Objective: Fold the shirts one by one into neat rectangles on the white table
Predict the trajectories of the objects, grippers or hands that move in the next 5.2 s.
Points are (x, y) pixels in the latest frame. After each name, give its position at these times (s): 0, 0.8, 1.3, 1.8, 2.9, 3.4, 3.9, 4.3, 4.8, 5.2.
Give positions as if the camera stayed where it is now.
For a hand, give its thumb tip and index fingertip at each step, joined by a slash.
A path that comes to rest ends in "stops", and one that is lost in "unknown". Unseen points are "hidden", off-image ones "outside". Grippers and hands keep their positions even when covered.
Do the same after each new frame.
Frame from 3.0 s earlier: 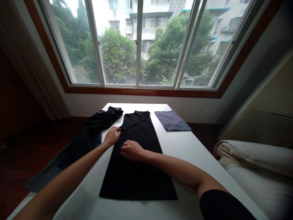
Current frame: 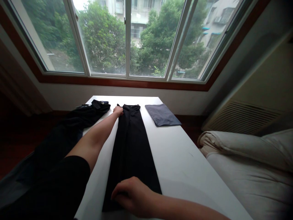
plain black shirt: (131, 145) (131, 149) (131, 149) (131, 149) (124, 169) (118, 191) hidden (128, 165) (129, 163) (129, 159)
left hand: (125, 110)/(124, 111) (129, 117)/(126, 113) (129, 116)/(125, 112) (126, 116)/(125, 112) (102, 191)/(116, 187) outside unknown
right hand: (118, 200)/(110, 201) (118, 196)/(112, 174) outside/(103, 206) (158, 180)/(147, 177) (150, 211)/(137, 202) outside outside (141, 130)/(142, 128) (142, 133)/(141, 130) (143, 130)/(140, 130)

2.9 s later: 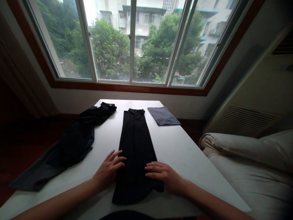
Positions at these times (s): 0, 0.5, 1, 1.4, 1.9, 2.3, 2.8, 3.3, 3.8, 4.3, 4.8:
plain black shirt: (136, 150) (137, 154) (142, 172) (136, 152) (137, 154) (136, 151) stops
left hand: (116, 173)/(128, 170) (118, 198)/(140, 197) unknown
right hand: (156, 185)/(145, 178) (163, 195)/(153, 194) (182, 175)/(173, 171) (146, 126)/(146, 125) (146, 130)/(145, 128) (148, 127)/(145, 127) (139, 132)/(137, 130) (137, 134)/(137, 128) (144, 130)/(144, 126) (145, 131)/(144, 127) (147, 127)/(143, 125)

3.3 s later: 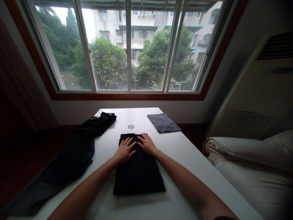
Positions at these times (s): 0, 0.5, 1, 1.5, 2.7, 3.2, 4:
plain black shirt: (137, 163) (137, 163) (137, 162) (136, 160) (135, 157) (133, 150) (135, 137)
left hand: (134, 150)/(136, 141) (126, 145)/(125, 138) (123, 142)/(124, 138) (121, 139)/(123, 134) (129, 144)/(128, 137) (126, 140)/(127, 139) (135, 154)/(138, 144)
right hand: (138, 143)/(138, 136) (145, 138)/(144, 134) (146, 139)/(144, 135) (148, 135)/(143, 133) (143, 138)/(144, 132) (132, 150)/(130, 142) (139, 138)/(138, 134)

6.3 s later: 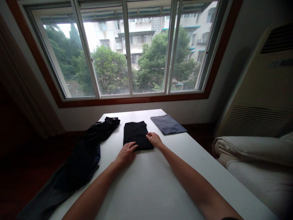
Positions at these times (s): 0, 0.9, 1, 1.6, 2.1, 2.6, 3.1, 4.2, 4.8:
plain black shirt: (137, 136) (136, 136) (136, 136) (136, 136) (136, 136) (136, 136) (136, 135) (134, 132) (155, 135)
left hand: (134, 154)/(138, 146) (137, 157)/(139, 145) (137, 157)/(138, 145) (133, 149)/(130, 141) (131, 152)/(129, 141) (124, 149)/(129, 141) (125, 145)/(128, 142) (123, 140)/(124, 139) (132, 105)/(132, 107)
right hand: (147, 136)/(147, 137) (148, 144)/(144, 147) (150, 144)/(145, 146) (138, 145)/(136, 138) (137, 152)/(135, 141) (137, 152)/(136, 141) (138, 152)/(136, 140) (149, 135)/(146, 133) (172, 102)/(171, 103)

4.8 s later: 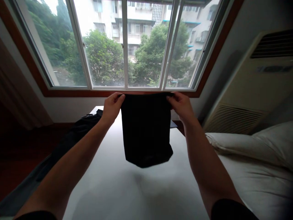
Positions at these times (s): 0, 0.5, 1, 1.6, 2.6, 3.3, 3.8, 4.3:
plain black shirt: (146, 128) (160, 98) (159, 117) stops
black polo shirt with striped sleeves: (85, 127) (85, 127) (85, 127) (85, 127) (117, 143) (126, 157) stops
left hand: (125, 96)/(125, 99) (146, 85)/(145, 88) (155, 127)/(157, 126) (123, 128)/(124, 128) (138, 144)/(136, 149) (111, 129)/(112, 129) unknown
right hand: (166, 97)/(165, 97) (175, 80)/(175, 84) (176, 124)/(174, 124) (158, 126)/(157, 123) (138, 127)/(138, 129) (142, 131)/(143, 129) (140, 129)/(141, 128) (134, 131)/(133, 132)

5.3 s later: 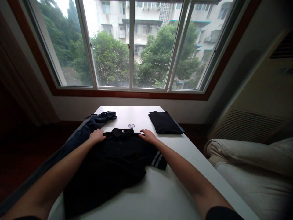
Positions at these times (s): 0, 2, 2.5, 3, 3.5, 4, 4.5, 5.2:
black polo shirt with striped sleeves: (114, 162) (121, 163) (124, 163) (125, 150) (126, 159) (126, 159) (126, 161) (129, 165)
right hand: (140, 135)/(140, 133) (156, 94)/(157, 94) (148, 126)/(150, 124) (145, 110)/(146, 108) (137, 134)/(138, 130) (143, 128)/(144, 126) (154, 128)/(155, 127) (165, 121)/(165, 118)

